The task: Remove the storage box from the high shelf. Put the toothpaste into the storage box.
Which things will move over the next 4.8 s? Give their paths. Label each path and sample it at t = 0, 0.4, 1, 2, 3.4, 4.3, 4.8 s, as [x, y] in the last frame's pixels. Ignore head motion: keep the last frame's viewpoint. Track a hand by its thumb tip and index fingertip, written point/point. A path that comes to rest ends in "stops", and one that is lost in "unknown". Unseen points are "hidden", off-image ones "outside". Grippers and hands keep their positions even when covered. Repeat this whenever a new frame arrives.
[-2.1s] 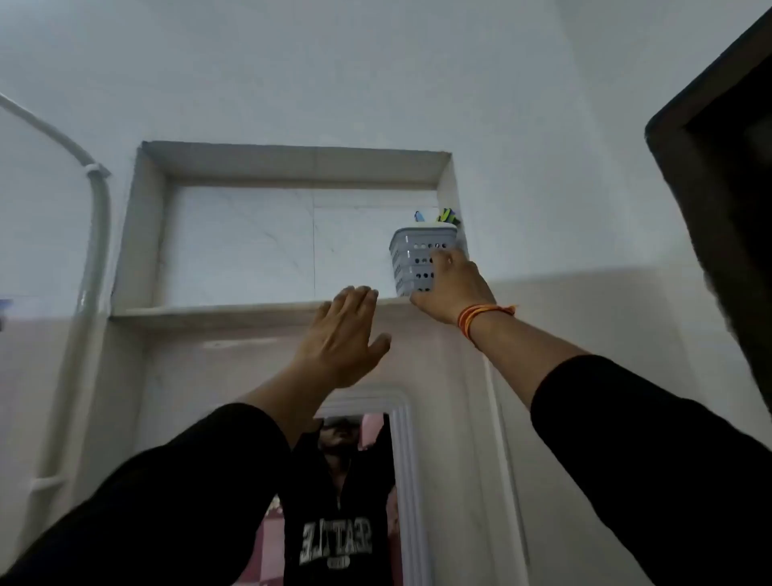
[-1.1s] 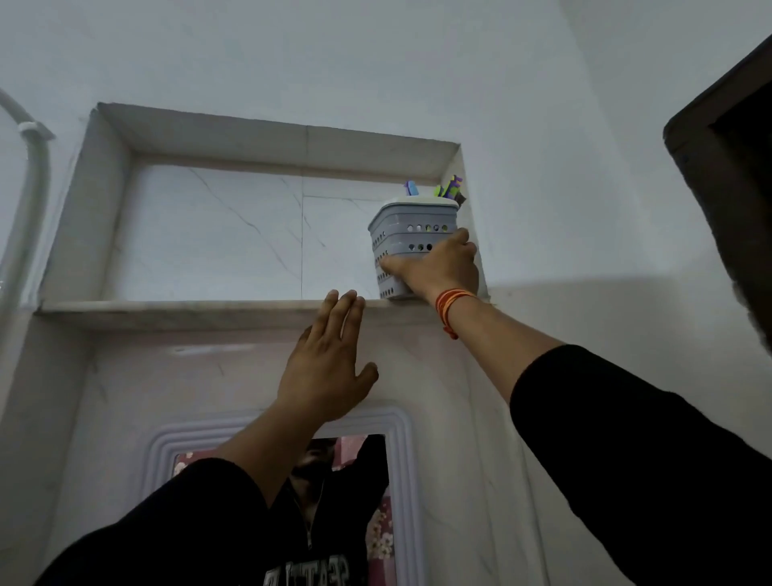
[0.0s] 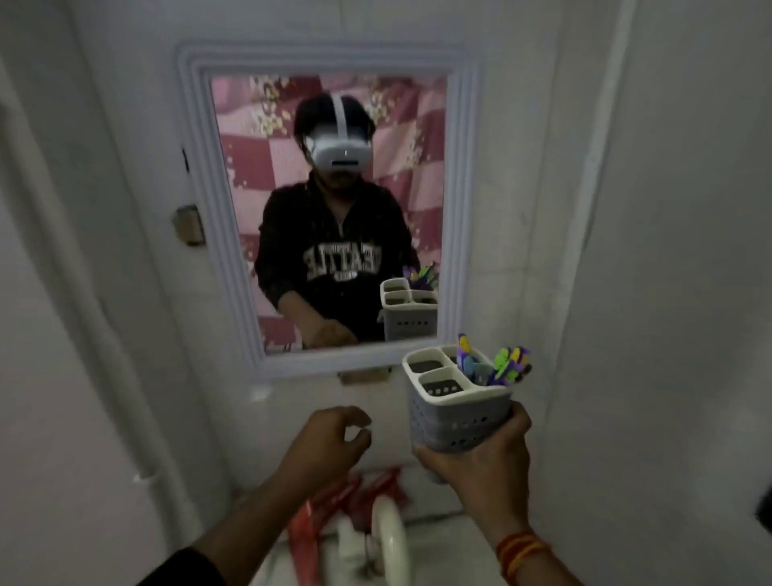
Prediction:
grey storage box with toothbrushes: [458, 405] [461, 523] [463, 540] [462, 543] [461, 541] [458, 536] [462, 542]
flattened red toothpaste tube: [388, 492] [388, 492] [396, 480] [473, 493] stops
small red toothpaste tube: [362, 498] [362, 498] hidden hidden hidden [381, 469] [441, 520]
left hand: [369, 432]/[370, 421] [376, 484]/[382, 483] [406, 501]/[394, 470] [466, 478]/[468, 477] [465, 477]/[468, 473] [387, 477]/[389, 465] [434, 517]/[431, 501]
right hand: [413, 456]/[488, 405] outside/[488, 525] outside/[487, 556] outside/[478, 541] outside/[480, 540] outside/[469, 542] outside/[476, 538]

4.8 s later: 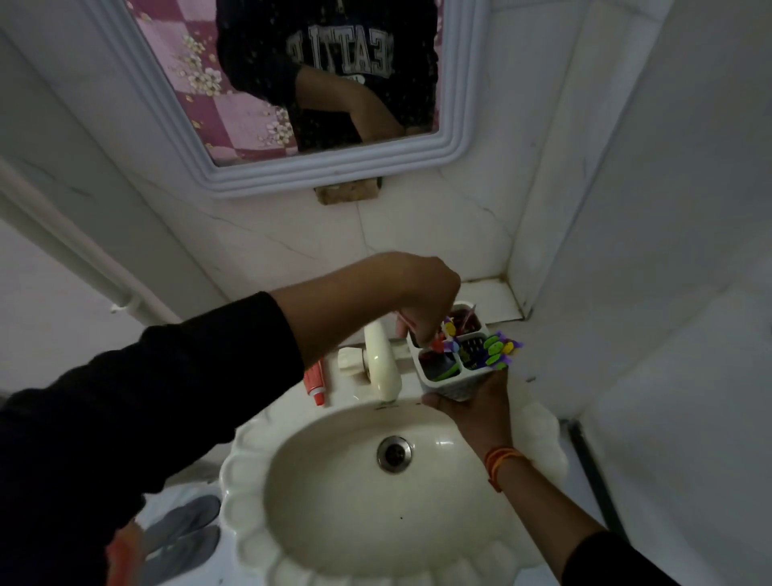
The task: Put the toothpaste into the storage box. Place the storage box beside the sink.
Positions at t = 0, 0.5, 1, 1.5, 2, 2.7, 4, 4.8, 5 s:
large red toothpaste tube: [315, 379] [315, 379] [312, 379] [314, 335] [425, 304] [448, 336] [436, 362] stops
slim red toothpaste tube: [310, 316] [310, 316] [310, 316] [310, 316] [310, 316] [310, 316] [302, 317] [363, 301] [410, 299]
left hand: [423, 338]/[422, 324] [428, 327]/[424, 327] [326, 359]/[315, 343] [321, 333]/[320, 335] [420, 309]/[410, 312] [432, 323]/[434, 327] [343, 317]/[340, 306] [375, 305]/[368, 295] [411, 304]/[405, 291]

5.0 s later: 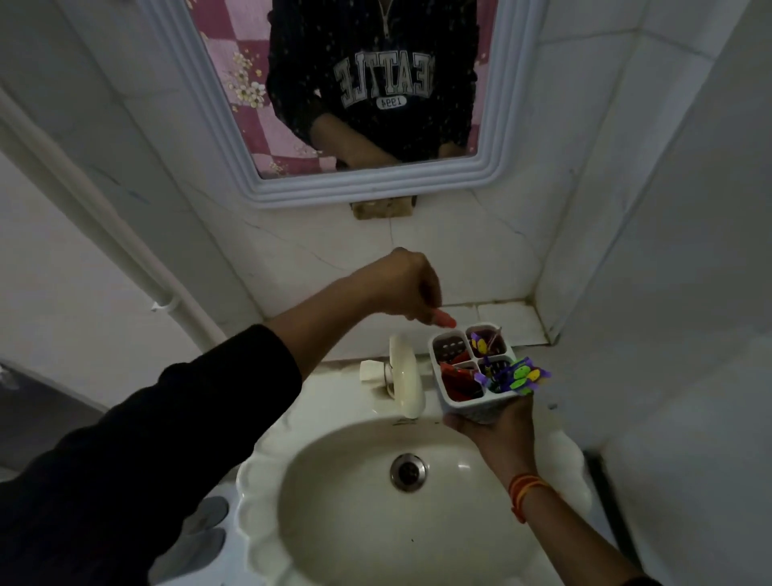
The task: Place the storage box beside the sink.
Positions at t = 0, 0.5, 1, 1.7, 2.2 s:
slim red toothpaste tube: [437, 317] [447, 351] stops
slim red toothpaste tube: [319, 327] [325, 331] [330, 334] [455, 344] [463, 342]
left hand: [439, 322]/[432, 308] [415, 307]/[410, 308] [350, 330]/[349, 322] [438, 338]/[453, 329] [467, 321]/[442, 341]

